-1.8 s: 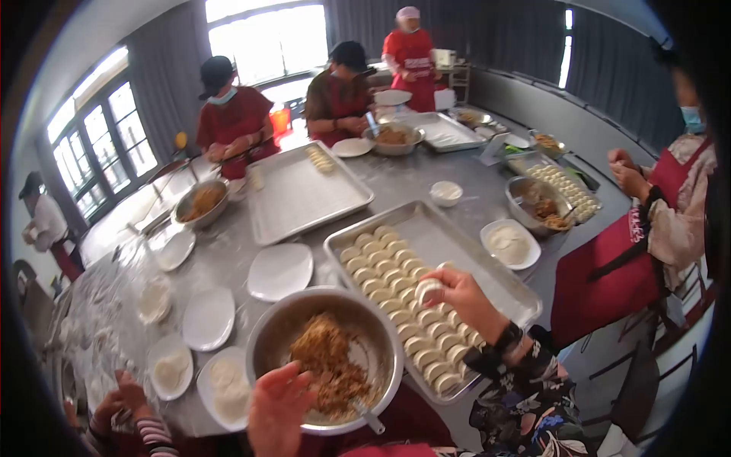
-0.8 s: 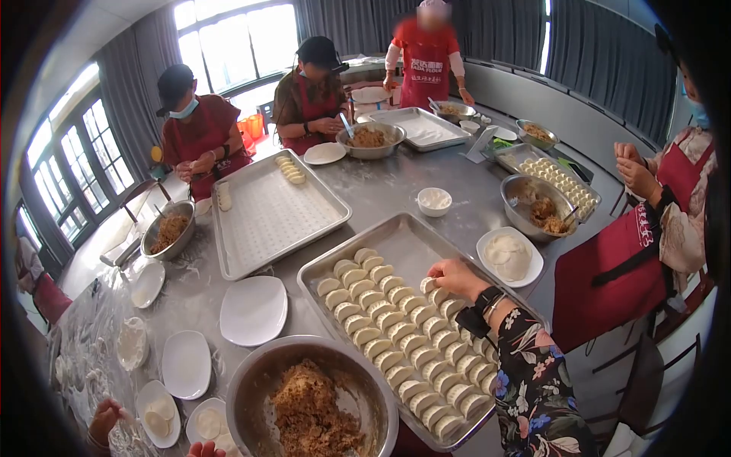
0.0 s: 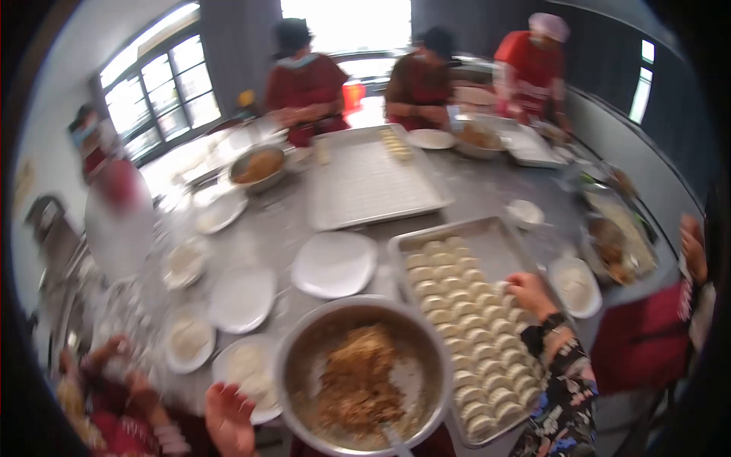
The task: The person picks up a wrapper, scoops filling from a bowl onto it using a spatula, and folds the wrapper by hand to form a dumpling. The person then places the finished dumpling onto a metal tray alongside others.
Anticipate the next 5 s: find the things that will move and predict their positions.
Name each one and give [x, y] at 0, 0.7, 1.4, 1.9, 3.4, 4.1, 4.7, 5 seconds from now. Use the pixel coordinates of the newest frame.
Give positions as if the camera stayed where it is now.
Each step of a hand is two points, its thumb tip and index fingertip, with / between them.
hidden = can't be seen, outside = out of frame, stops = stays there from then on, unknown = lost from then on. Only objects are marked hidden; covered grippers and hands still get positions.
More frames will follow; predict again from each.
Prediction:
left hand: [208, 392]/[218, 385] [215, 370]/[213, 364] [226, 357]/[223, 353] [227, 356]/[224, 353] [229, 355]/[227, 354] [227, 352]/[225, 351] [229, 358]/[227, 356] [232, 356]/[227, 355]
right hand: [509, 289]/[508, 286] [514, 288]/[519, 270] [517, 289]/[519, 275] [519, 291]/[519, 278] [508, 284]/[505, 283] [508, 286]/[504, 285] [512, 286]/[510, 283] [514, 286]/[510, 282]

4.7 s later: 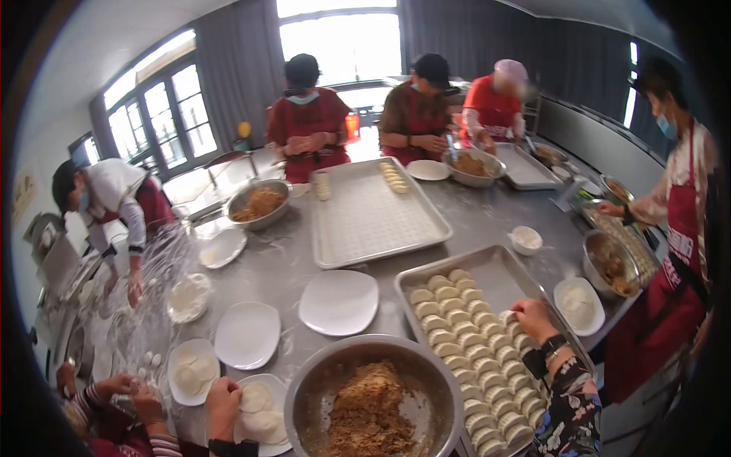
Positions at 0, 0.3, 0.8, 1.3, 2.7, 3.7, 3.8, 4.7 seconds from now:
round dumpling wrapper: hidden hidden [255, 397] [221, 392] [245, 430] [269, 442] stops
flat metal spatula: outside outside outside outside [446, 449] [390, 449] [392, 451] [395, 444]
left hand: [238, 394]/[235, 393] [240, 392]/[236, 391] [240, 393]/[236, 391] [215, 396]/[214, 393] [237, 430]/[237, 418] [241, 443]/[256, 425] stops
right hand: [516, 312]/[513, 310] [517, 312]/[513, 309] [518, 320]/[517, 316] outside/[446, 453] [440, 454]/[438, 449] outside outside [406, 452]/[403, 448]

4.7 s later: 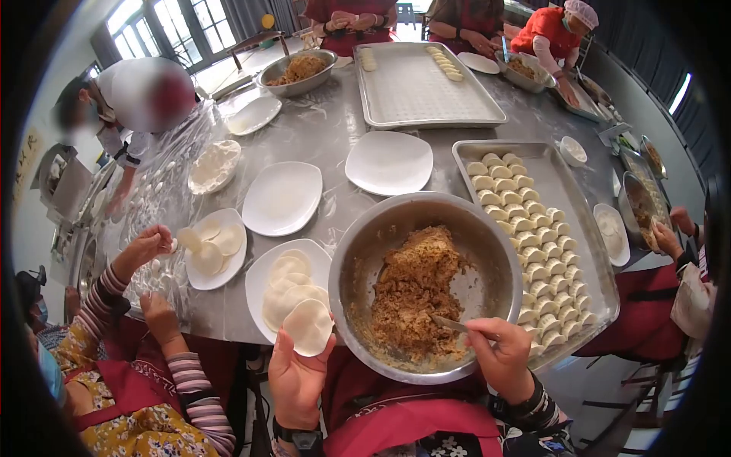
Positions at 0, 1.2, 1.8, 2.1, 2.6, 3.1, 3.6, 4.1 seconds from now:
round dumpling wrapper: [307, 327] [336, 339] [427, 334] [422, 334] [420, 348] [403, 343] [288, 338] [303, 336]
flat metal spatula: [455, 326] [447, 339] [471, 344] [449, 351] [469, 336] [480, 332] [463, 333] [459, 329]
left hand: [276, 329]/[296, 307] [303, 343]/[322, 319] [386, 335]/[428, 310] [376, 336]/[419, 309] [370, 345]/[423, 323] [349, 341]/[400, 317] [240, 348]/[281, 320] [258, 342]/[293, 316]
right hand: [473, 334]/[472, 327] [465, 333]/[459, 331] [507, 369]/[500, 368] [479, 390]/[470, 386] [512, 320]/[503, 320] [524, 326]/[517, 322] [494, 336]/[491, 333] [489, 334]/[486, 330]

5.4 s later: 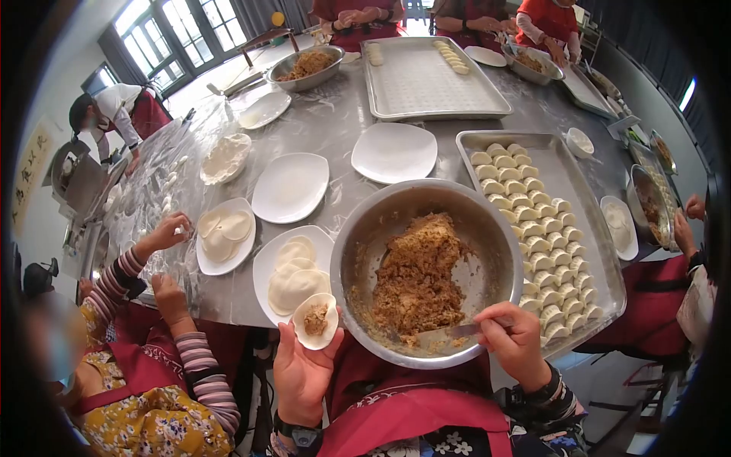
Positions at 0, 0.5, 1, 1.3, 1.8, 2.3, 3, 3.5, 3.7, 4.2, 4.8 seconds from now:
round dumpling wrapper: [315, 321] [319, 319] [316, 325] [316, 317] [360, 316] [405, 312] [366, 314] [421, 332] [443, 342] [473, 350] [470, 351]
flat metal spatula: [452, 332] [434, 328] [423, 325] [434, 294] [493, 288] [478, 300] [447, 311] [466, 347] [503, 356] stops
right hand: [485, 323]/[478, 318] [460, 325]/[454, 320] [451, 314]/[443, 316] [477, 274]/[466, 276] [533, 283]/[521, 280] [532, 303]/[520, 296] [480, 331]/[472, 323] [485, 354]/[480, 348] [482, 383]/[487, 359] [480, 365]/[487, 363] [502, 347]/[515, 338]

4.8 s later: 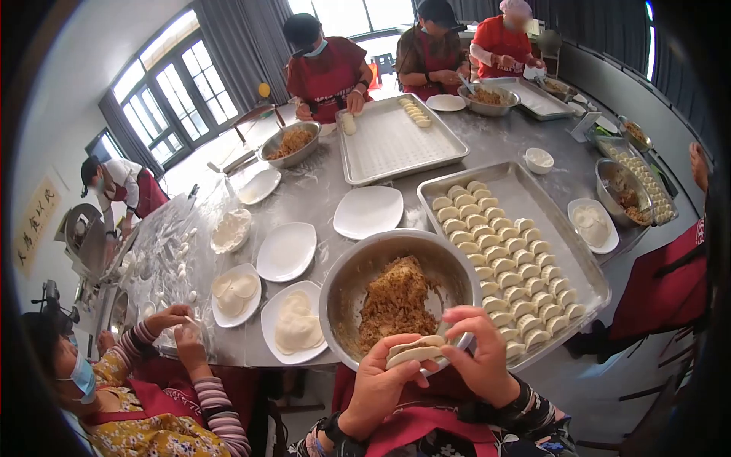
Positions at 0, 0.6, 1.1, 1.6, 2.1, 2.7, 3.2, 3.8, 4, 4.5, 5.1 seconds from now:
round dumpling wrapper: [416, 351] [427, 344] [426, 348] [424, 349] [421, 352] [425, 356] [432, 357] [433, 366] [432, 366] [429, 358] [428, 360]
left hand: [417, 364]/[416, 335] [429, 358]/[427, 326] [430, 362]/[430, 333] [429, 365]/[429, 335] [429, 365]/[426, 339] [431, 366]/[434, 342] [428, 367]/[432, 342] [437, 376]/[433, 338] [436, 377]/[438, 346] [436, 368]/[435, 333] [429, 369]/[436, 341]
right hand: [442, 345]/[450, 336] [445, 354]/[452, 343] [442, 357]/[453, 340] [438, 357]/[448, 339] [437, 357]/[444, 343] [442, 356]/[447, 346] [446, 365]/[452, 354] [448, 372]/[456, 362] [446, 375]/[453, 365] [443, 360]/[448, 353] [436, 361]/[444, 354]

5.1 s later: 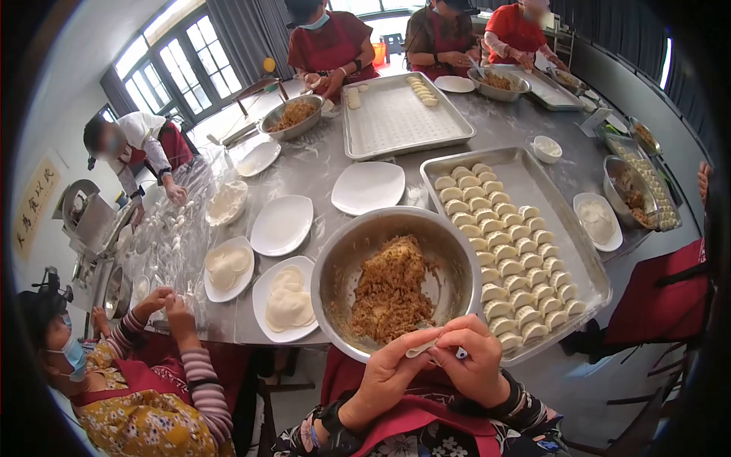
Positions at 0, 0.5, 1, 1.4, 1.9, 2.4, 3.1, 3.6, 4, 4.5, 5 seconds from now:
round dumpling wrapper: [423, 347] [420, 339] [426, 343] [426, 341] [427, 336] [419, 344] [423, 355] [415, 360] [407, 352] [406, 350] [413, 349]
left hand: [423, 358]/[432, 327] [415, 348]/[416, 315] [424, 354]/[427, 323] [423, 354]/[429, 325] [429, 360]/[423, 314] [421, 362]/[415, 316] [422, 361]/[421, 325] [423, 361]/[419, 337] [419, 368]/[410, 333] [378, 350]/[409, 324] [369, 340]/[419, 325]
right hand: [432, 350]/[441, 343] [429, 346]/[436, 338] [433, 343]/[440, 333] [428, 346]/[435, 342] [430, 342]/[435, 334] [417, 349]/[424, 328] [410, 364]/[405, 351] [416, 362]/[406, 344] [414, 356]/[410, 349] [410, 346]/[404, 332] [422, 342]/[415, 318]

